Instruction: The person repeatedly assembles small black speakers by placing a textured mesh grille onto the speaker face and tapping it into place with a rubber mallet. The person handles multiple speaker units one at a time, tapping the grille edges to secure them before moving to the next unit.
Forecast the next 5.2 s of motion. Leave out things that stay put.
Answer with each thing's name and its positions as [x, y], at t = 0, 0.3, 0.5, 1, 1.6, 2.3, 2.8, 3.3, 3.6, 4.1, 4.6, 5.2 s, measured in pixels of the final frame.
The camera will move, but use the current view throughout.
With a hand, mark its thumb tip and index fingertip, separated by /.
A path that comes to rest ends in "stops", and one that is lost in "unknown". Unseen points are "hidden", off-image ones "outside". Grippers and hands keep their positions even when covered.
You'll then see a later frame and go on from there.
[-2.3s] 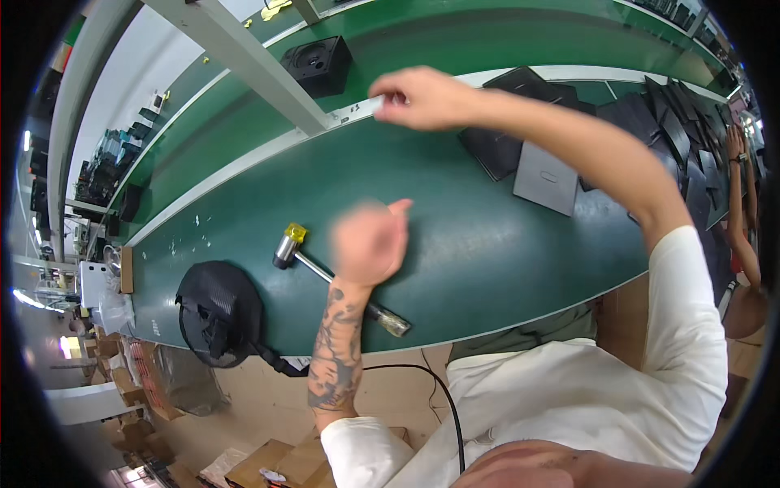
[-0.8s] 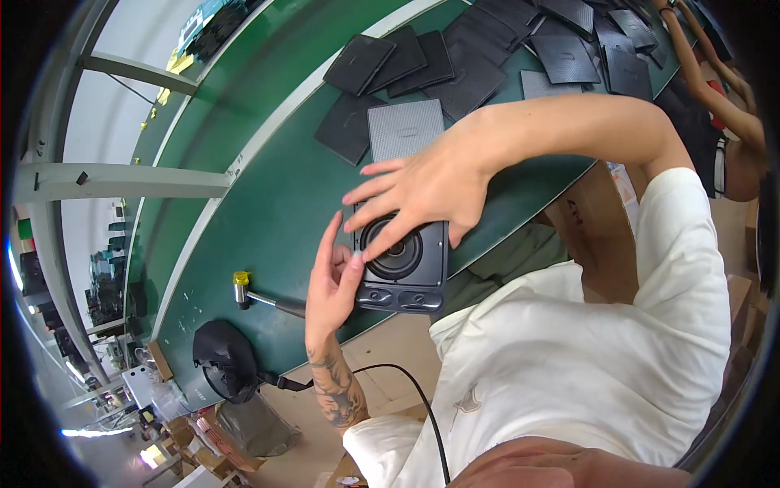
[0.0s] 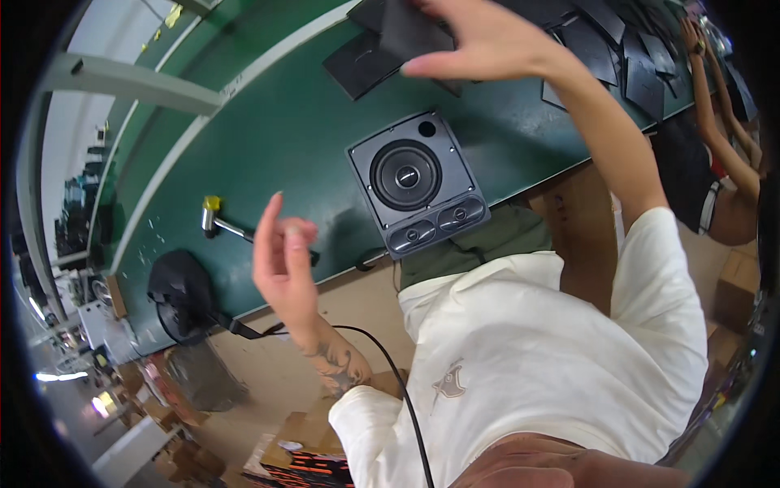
black mesh grille: [412, 30] [405, 152] [381, 137] [398, 172] [404, 182] [417, 155] [413, 167] [419, 167] [419, 167] [423, 168] [413, 166] [409, 162]
left hand: [293, 231]/[276, 196] [331, 176]/[365, 125] [334, 159]/[312, 122] [365, 170]/[345, 130] [366, 180]/[360, 134] [283, 202]/[281, 165] [347, 172]/[354, 134] [364, 168]/[358, 133] [375, 170]/[356, 135] [361, 142]/[370, 125] [393, 186]/[356, 134] [403, 206]/[331, 157]
right hand: [420, 71]/outside [446, 262]/[376, 26] [461, 196]/[400, 41] [444, 205]/[381, 148] [446, 208]/[376, 157] [453, 196]/[383, 132] [440, 202]/[383, 159] [440, 199]/[384, 161] [455, 204]/[390, 168] [451, 208]/[392, 170] [448, 210]/[388, 168] [461, 202]/[446, 118]

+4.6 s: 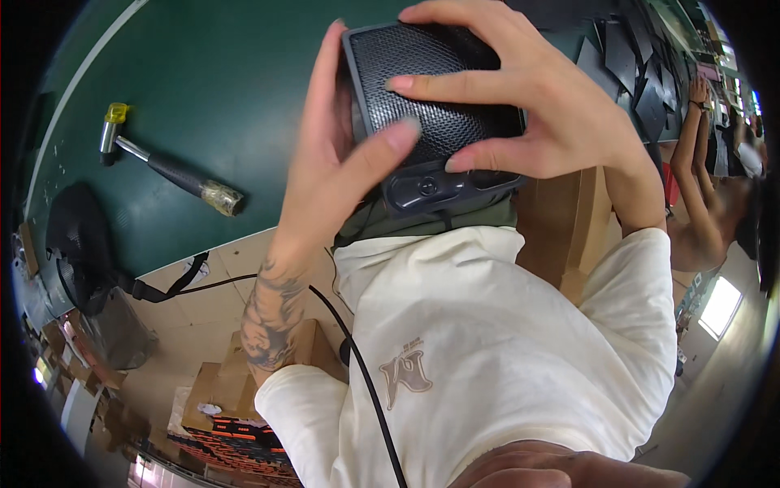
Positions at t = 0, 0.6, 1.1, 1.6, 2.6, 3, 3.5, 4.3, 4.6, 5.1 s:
small black speaker: [433, 120] [445, 111] [458, 41] [516, 55] [515, 69] [510, 65] [537, 53] [537, 52] [520, 65] [437, 81]
black mesh grille: [433, 93] [423, 86] [422, 100] [462, 110] [454, 99] [452, 87] [464, 81] [451, 82] [445, 89] [414, 91]
left hand: [405, 112]/[350, 30] [401, 144]/[301, 54] [397, 143]/[328, 65] [441, 108]/outside [423, 94]/outside [430, 82]/[388, 14] [412, 65]/outside [410, 72]/outside [391, 46]/[347, 0] [391, 84]/[295, 28]
right hand: [468, 165]/[408, 84] [476, 158]/[487, 49] [504, 102]/[496, 48] [493, 104]/[534, 20] [481, 104]/[531, 18] [477, 86]/[505, 13] [502, 89]/[494, 6] [471, 83]/outside [501, 53]/outside [440, 13]/outside

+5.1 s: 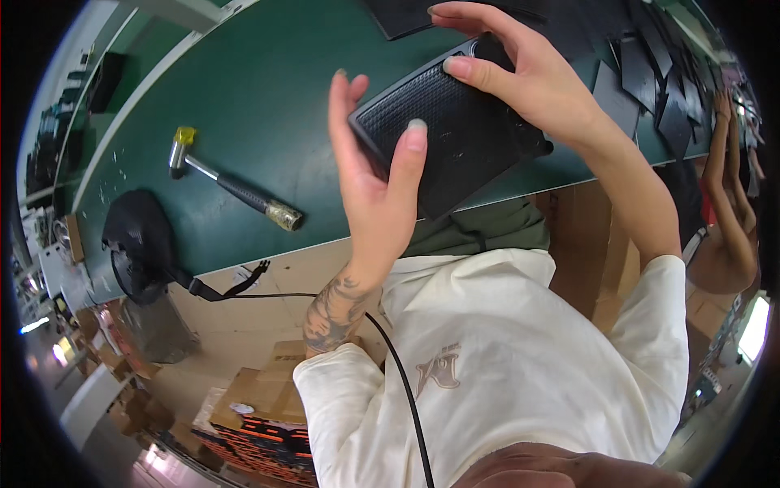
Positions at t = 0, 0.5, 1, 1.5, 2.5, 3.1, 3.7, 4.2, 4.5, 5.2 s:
small black speaker: [448, 128] [450, 106] [470, 114] [455, 139] [452, 142] [460, 149] [460, 137] [464, 137] [469, 151] [464, 138]
black mesh grille: [439, 132] [448, 124] [456, 117] [446, 138] [442, 141] [452, 148] [452, 138] [454, 135] [461, 151] [458, 141]
yellow-tipped rubber mallet: [229, 183] [232, 177] outside [566, 61] [486, 37] [449, 82] [495, 39] [497, 48] [459, 101] [517, 149]
left hand: [418, 128]/[340, 79] [415, 118]/[364, 79] [417, 102]/[391, 68] [404, 119]/[383, 86] [401, 123]/[378, 92] [423, 121]/[391, 85] [413, 119]/[389, 86] [431, 156]/[360, 94] [441, 167]/[377, 98] [403, 109]/[397, 69]
right hand: [453, 65]/[443, 20] [231, 190]/[246, 153] outside [574, 76]/[529, 18] [510, 61]/[457, 18] [476, 101]/[417, 57] [518, 75]/[465, 17] [512, 70]/[450, 14] [504, 121]/[435, 71] [546, 159]/[486, 131]

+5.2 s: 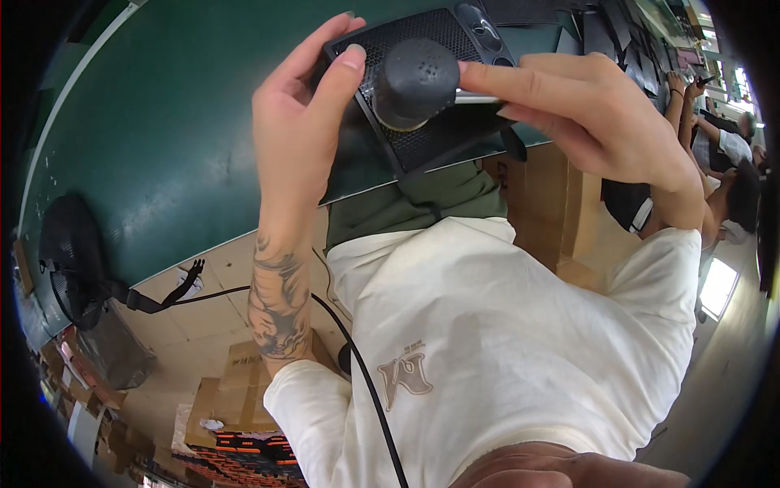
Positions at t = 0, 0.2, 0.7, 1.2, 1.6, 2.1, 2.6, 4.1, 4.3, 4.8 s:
small black speaker: [420, 95] [430, 100] [407, 100] [382, 103] [420, 84] [451, 47] hidden hidden hidden hidden
black mesh grille: [414, 98] [424, 100] [397, 94] [369, 102] [402, 90] [405, 30] hidden hidden hidden hidden
yellow-tipped rubber mallet: [494, 96] [530, 68] [527, 61] [522, 31] [545, 11] [522, 71] [536, 81] stops
small black speaker: hidden hidden hidden hidden hidden hidden hidden hidden outside [350, 82]
left hand: [357, 57]/[350, 18] [357, 50]/[354, 22] [334, 57]/[330, 29] [315, 66]/[313, 36] [381, 199]/[338, 49] [387, 88]/outside unknown
right hand: [524, 109]/[462, 73] [545, 87]/[501, 45] [545, 77]/[507, 38] [536, 61]/[497, 23] [551, 34]/outside [509, 73]/[511, 51] [460, 156]/[466, 137] [503, 135]/[492, 130] [543, 139]/[515, 65] [418, 16]/outside

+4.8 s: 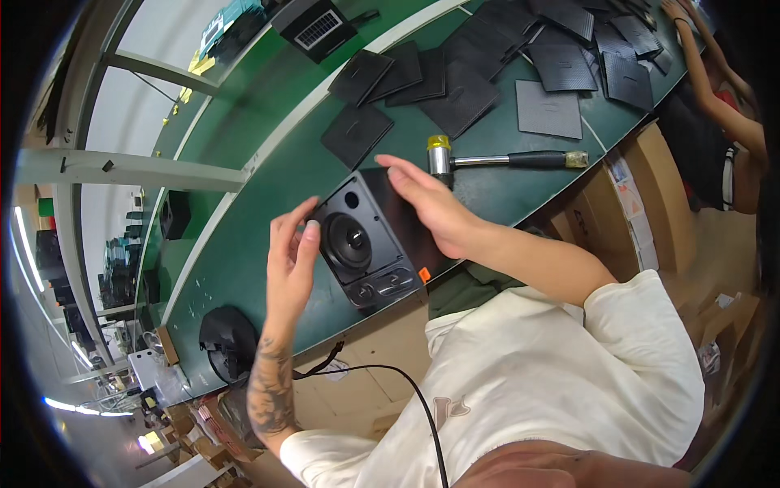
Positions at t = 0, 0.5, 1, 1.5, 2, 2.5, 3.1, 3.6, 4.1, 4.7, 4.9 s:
small black speaker: [372, 238] [387, 240] [398, 242] [396, 240] [395, 234] [397, 232] [374, 258] [374, 258] [374, 258] [367, 254] [367, 254]
black mesh grille: [361, 77] [361, 77] [368, 79] [358, 122] [370, 118] [370, 125] [335, 212] [332, 234] [354, 235] [363, 236] [363, 237]
left hand: [326, 236]/[315, 203] [332, 226]/[339, 210] [339, 228]/[349, 209] [337, 223]/[345, 205] [332, 218]/[343, 201] [336, 215]/[345, 200] [290, 210]/[308, 177] [298, 225]/[310, 192] [285, 242]/[302, 230] [333, 236]/[353, 251] [335, 234]/[353, 251]
right hand: [391, 177]/[377, 164] [374, 152]/[349, 136] [395, 94]/[343, 72] [382, 141]/[342, 107] [389, 146]/[348, 104] [367, 120]/[338, 97] [313, 201]/[279, 166] [369, 246]/[283, 222] [387, 253]/[335, 233] [389, 268]/[339, 241] [389, 265]/[339, 242]

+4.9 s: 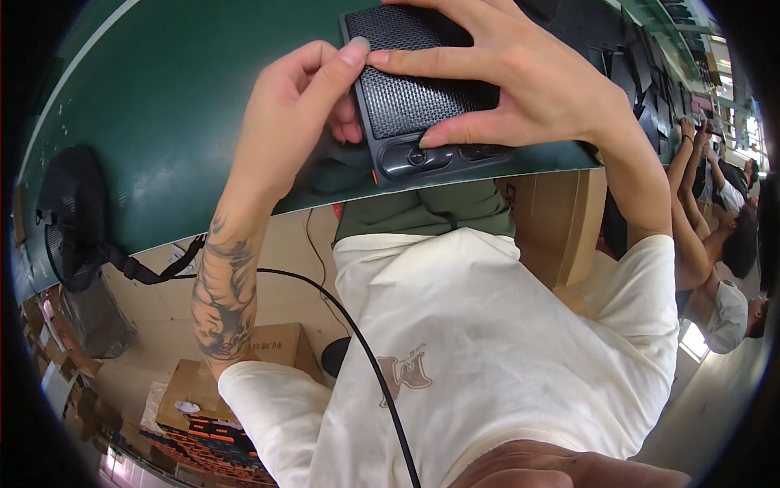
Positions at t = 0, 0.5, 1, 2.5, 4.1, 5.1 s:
small black speaker: [429, 100] [429, 96] [424, 103] [450, 75] [489, 98] [449, 122]
black mesh grille: [427, 73] [427, 74] [424, 84] [406, 120] [444, 160] [397, 145]
left hand: [361, 45]/[353, 90] [354, 40]/[352, 93] [356, 15]/[333, 95] [315, 173]/[337, 161] [390, 163]/[332, 41] [285, 84]/[301, 65]
right hand: [438, 137]/[381, 55] [452, 135]/[392, 61] [447, 136]/[399, 66] [460, 154]/[419, 73] [469, 173]/[507, 76] [496, 129]/[493, 50]

